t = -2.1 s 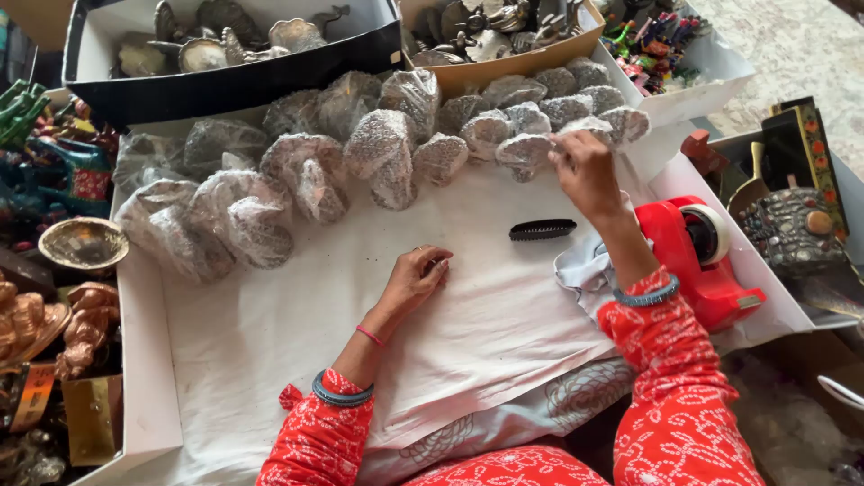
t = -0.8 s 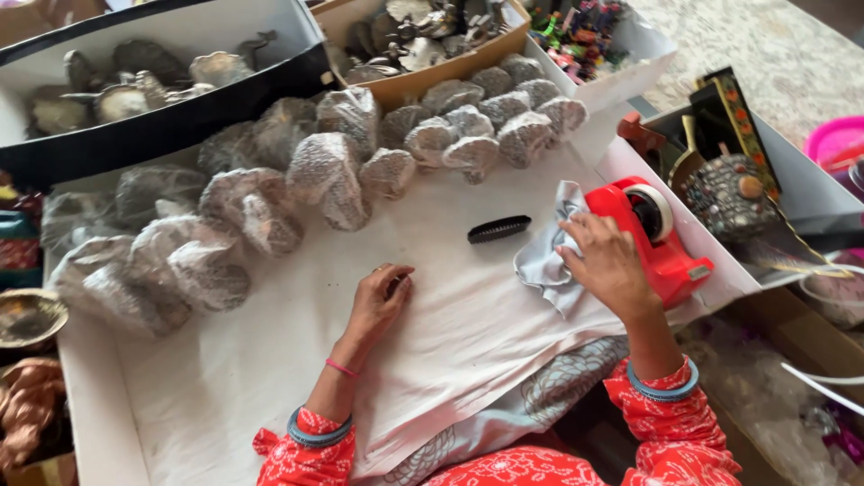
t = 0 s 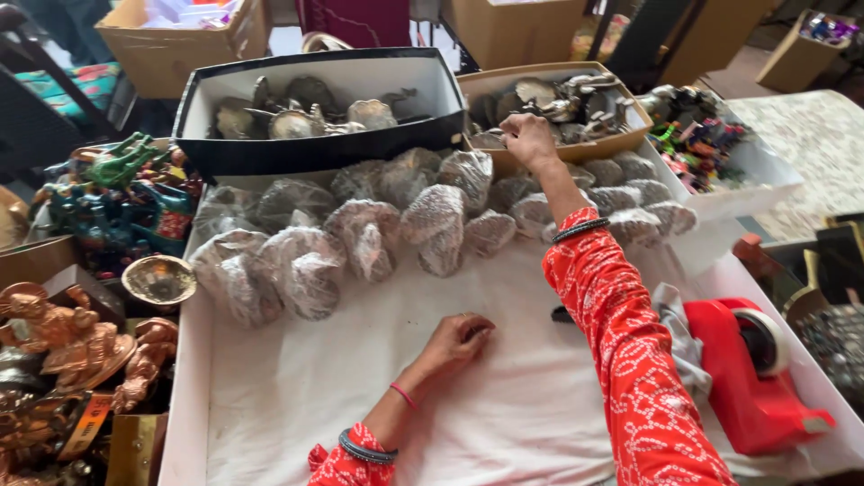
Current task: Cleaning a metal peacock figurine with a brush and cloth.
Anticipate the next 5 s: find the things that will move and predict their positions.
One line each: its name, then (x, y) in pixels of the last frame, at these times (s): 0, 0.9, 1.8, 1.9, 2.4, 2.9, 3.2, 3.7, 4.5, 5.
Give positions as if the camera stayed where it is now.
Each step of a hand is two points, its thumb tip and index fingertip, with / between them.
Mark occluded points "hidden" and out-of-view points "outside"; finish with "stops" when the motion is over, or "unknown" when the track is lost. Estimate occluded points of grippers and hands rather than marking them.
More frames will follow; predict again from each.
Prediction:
metal peacock figurine: hidden (535, 91) (494, 326) (502, 328) (499, 313) (490, 305) (491, 303) (486, 301) (528, 346) (528, 344)
small black brush: (562, 315) (562, 315) (569, 302) (587, 306) (572, 303) (519, 331) (518, 326) (517, 336) (524, 331) (544, 311)
left hand: (488, 333)/(493, 331) (492, 333)/(497, 333) (475, 318)/(495, 326) (477, 314)/(502, 326) (496, 330)/(503, 321) (495, 333)/(495, 311) (500, 332)/(499, 309) (493, 329)/(488, 308) (513, 357)/(523, 332) (512, 356)/(523, 334)
right hand: (502, 135)/(501, 125) (554, 87)/(558, 84) (577, 316)/(577, 302) (598, 322)/(597, 291) (571, 321)/(589, 294) (526, 353)/(522, 312) (525, 341)/(529, 301) (527, 354)/(519, 310) (556, 337)/(539, 317) (570, 321)/(558, 299)

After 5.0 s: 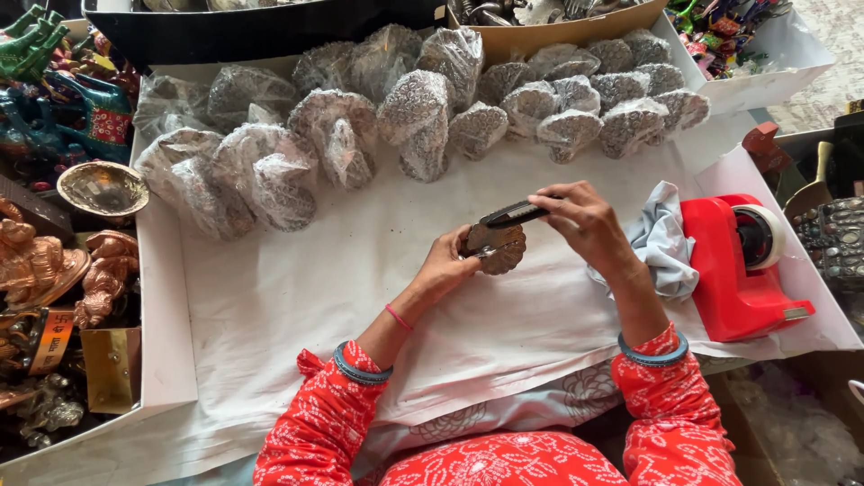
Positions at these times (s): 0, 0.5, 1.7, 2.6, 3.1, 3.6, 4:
metal peacock figurine: (495, 247) (494, 247) (493, 247) (480, 224) (468, 210) (465, 207) (484, 227)
small black brush: (514, 213) (512, 216) (515, 217) (528, 208) (503, 208) (498, 225) (514, 212)
left hand: (479, 260)/(491, 237) (479, 260)/(491, 238) (479, 261)/(489, 239) (473, 246)/(477, 221) (470, 237)/(470, 212) (466, 236)/(463, 209) (476, 249)/(481, 225)
right hand: (539, 222)/(527, 199) (540, 221)/(529, 198) (543, 223)/(531, 202) (550, 221)/(542, 194) (500, 243)/(514, 199) (501, 253)/(502, 206) (534, 222)/(532, 190)

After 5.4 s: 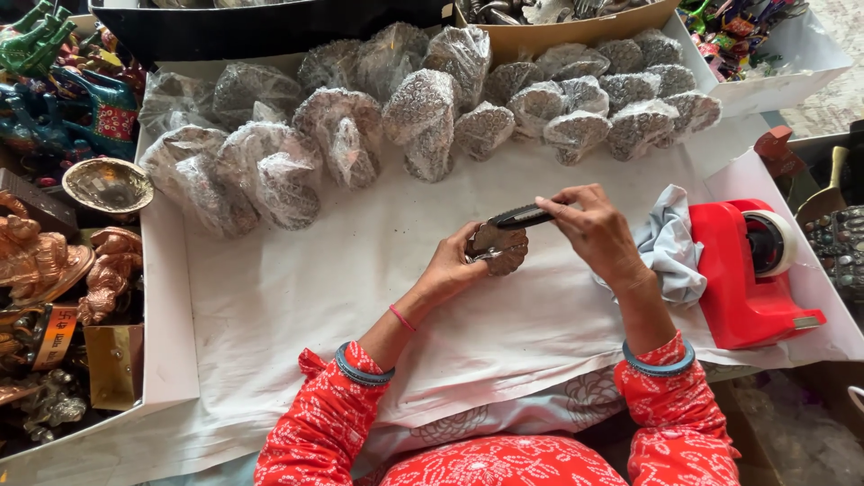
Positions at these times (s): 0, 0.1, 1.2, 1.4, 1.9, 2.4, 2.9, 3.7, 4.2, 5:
metal peacock figurine: (497, 248) (499, 249) (496, 239) (490, 228) (462, 212) (480, 221) (469, 204) (488, 228) (492, 239) (497, 245)
small black brush: (522, 216) (508, 225) (515, 212) (511, 204) (509, 215) (511, 210) (500, 222) (526, 213) (525, 222) (514, 224)
left hand: (485, 263)/(495, 229) (487, 262)/(496, 228) (484, 254)/(491, 222) (481, 245)/(481, 213) (460, 232)/(452, 200) (476, 242)/(473, 208) (467, 233)/(466, 201) (473, 248)/(479, 217) (481, 253)/(489, 225) (480, 259)/(492, 229)
right hand: (554, 220)/(537, 198) (540, 225)/(524, 204) (540, 229)/(529, 199) (530, 230)/(526, 194) (523, 241)/(524, 206) (521, 239)/(521, 202) (501, 253)/(509, 207) (551, 226)/(543, 198) (549, 231)/(535, 211) (542, 224)/(528, 210)

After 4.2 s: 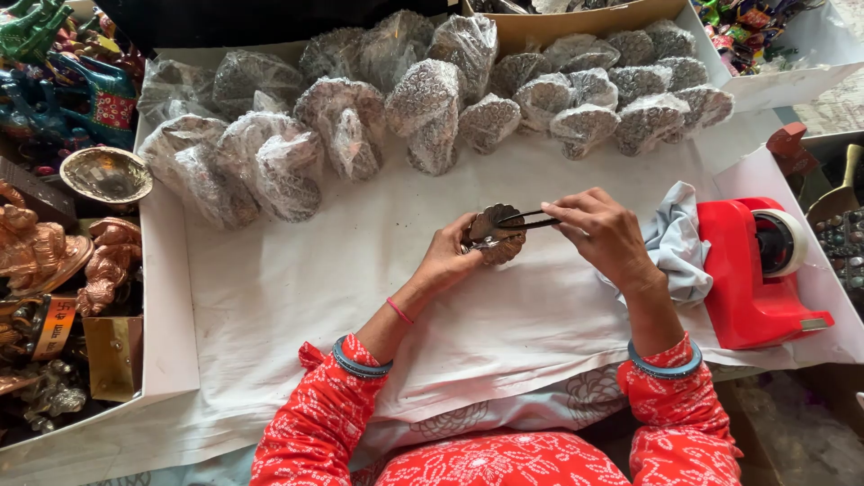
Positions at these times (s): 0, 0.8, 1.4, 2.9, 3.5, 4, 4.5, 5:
metal peacock figurine: (495, 235) (499, 241) (500, 243) (475, 200) (473, 207) (462, 196) stops
small black brush: (529, 219) (518, 220) (509, 223) (508, 212) (513, 214) (499, 229) (492, 240) (512, 220)
left hand: (484, 249)/(492, 220) (482, 255)/(495, 224) (484, 254)/(497, 224) (477, 231)/(476, 198) (472, 232)/(472, 204) (464, 220)/(464, 200) (452, 212)/(454, 199) (448, 210)/(453, 200)
right hand: (553, 228)/(540, 207) (546, 221)/(532, 206) (540, 222)/(528, 206) (509, 240)/(519, 200) (520, 241)/(523, 198) (509, 249)/(510, 209) (507, 258)/(500, 222) (520, 242)/(514, 207)

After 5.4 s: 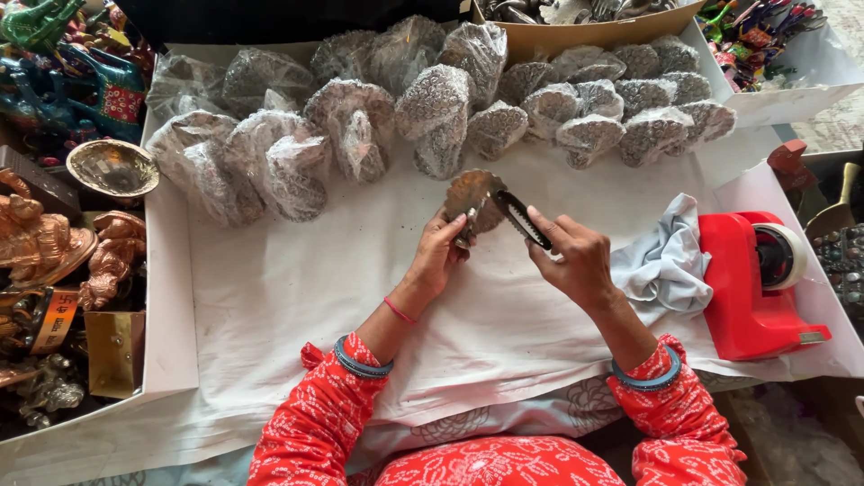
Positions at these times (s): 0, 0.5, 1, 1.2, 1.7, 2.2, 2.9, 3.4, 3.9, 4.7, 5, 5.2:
metal peacock figurine: (474, 204) (502, 234) (505, 242) (504, 244) (506, 246) (505, 245) (496, 212) (480, 201) (479, 207) (504, 236) stops
small black brush: (521, 220) (534, 225) (532, 226) (513, 238) (518, 228) (545, 213) (543, 203) (508, 229) (526, 218) (531, 225) (513, 235) (536, 224)
left hand: (462, 214)/(469, 209) (502, 255)/(502, 221) (498, 259)/(504, 224) (500, 261)/(505, 230) (499, 261)/(503, 239) (498, 261)/(506, 235) (495, 238)/(494, 207) (477, 224)/(480, 207) (476, 231)/(477, 208) (485, 255)/(503, 224) stops
right hand: (529, 243)/(526, 206) (556, 237)/(539, 212) (550, 232)/(531, 219) (538, 235)/(519, 224) (538, 234)/(516, 223) (563, 219)/(550, 204) (553, 227)/(553, 193) (509, 257)/(516, 217) (535, 245)/(535, 211) (554, 239)/(546, 212) (539, 246)/(530, 222) (557, 238)/(548, 214)

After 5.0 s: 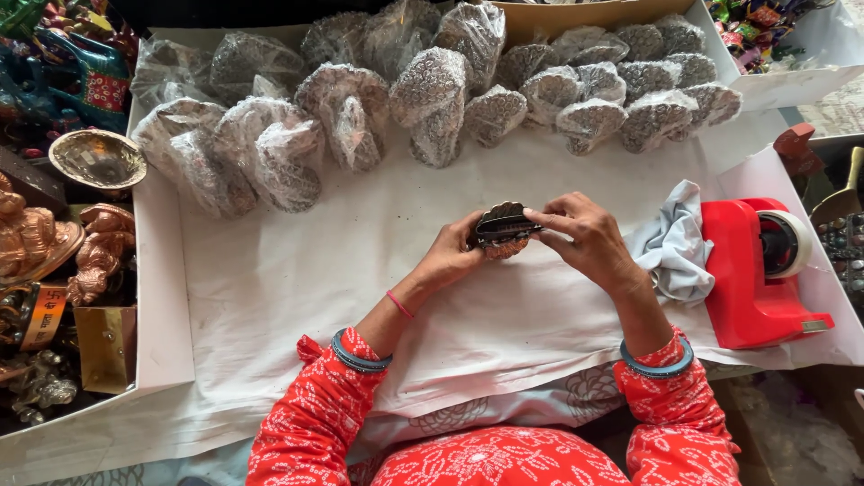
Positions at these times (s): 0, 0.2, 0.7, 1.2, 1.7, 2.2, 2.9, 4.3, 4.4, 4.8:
metal peacock figurine: (501, 231) (500, 228) (499, 226) (488, 210) (467, 184) (470, 187) (478, 203) (495, 234) stops
small black brush: (509, 227) (532, 214) (533, 205) (525, 193) (496, 216) (496, 228) (513, 204) (526, 201) (512, 211) (512, 206)
left hand: (483, 250)/(504, 219) (483, 247)/(500, 214) (484, 243)/(499, 213) (477, 232)/(485, 200) (465, 217)/(464, 187) (457, 200)/(471, 196) (463, 202)/(476, 207) (504, 252)/(508, 230) stops
right hand: (535, 237)/(526, 213) (553, 228)/(544, 205) (557, 215)/(552, 191) (543, 213)/(546, 185) (505, 244)/(516, 210) (500, 251)/(508, 207) (516, 228)/(526, 186) (548, 207)/(522, 192) (541, 212)/(515, 198) (535, 216)/(510, 200)

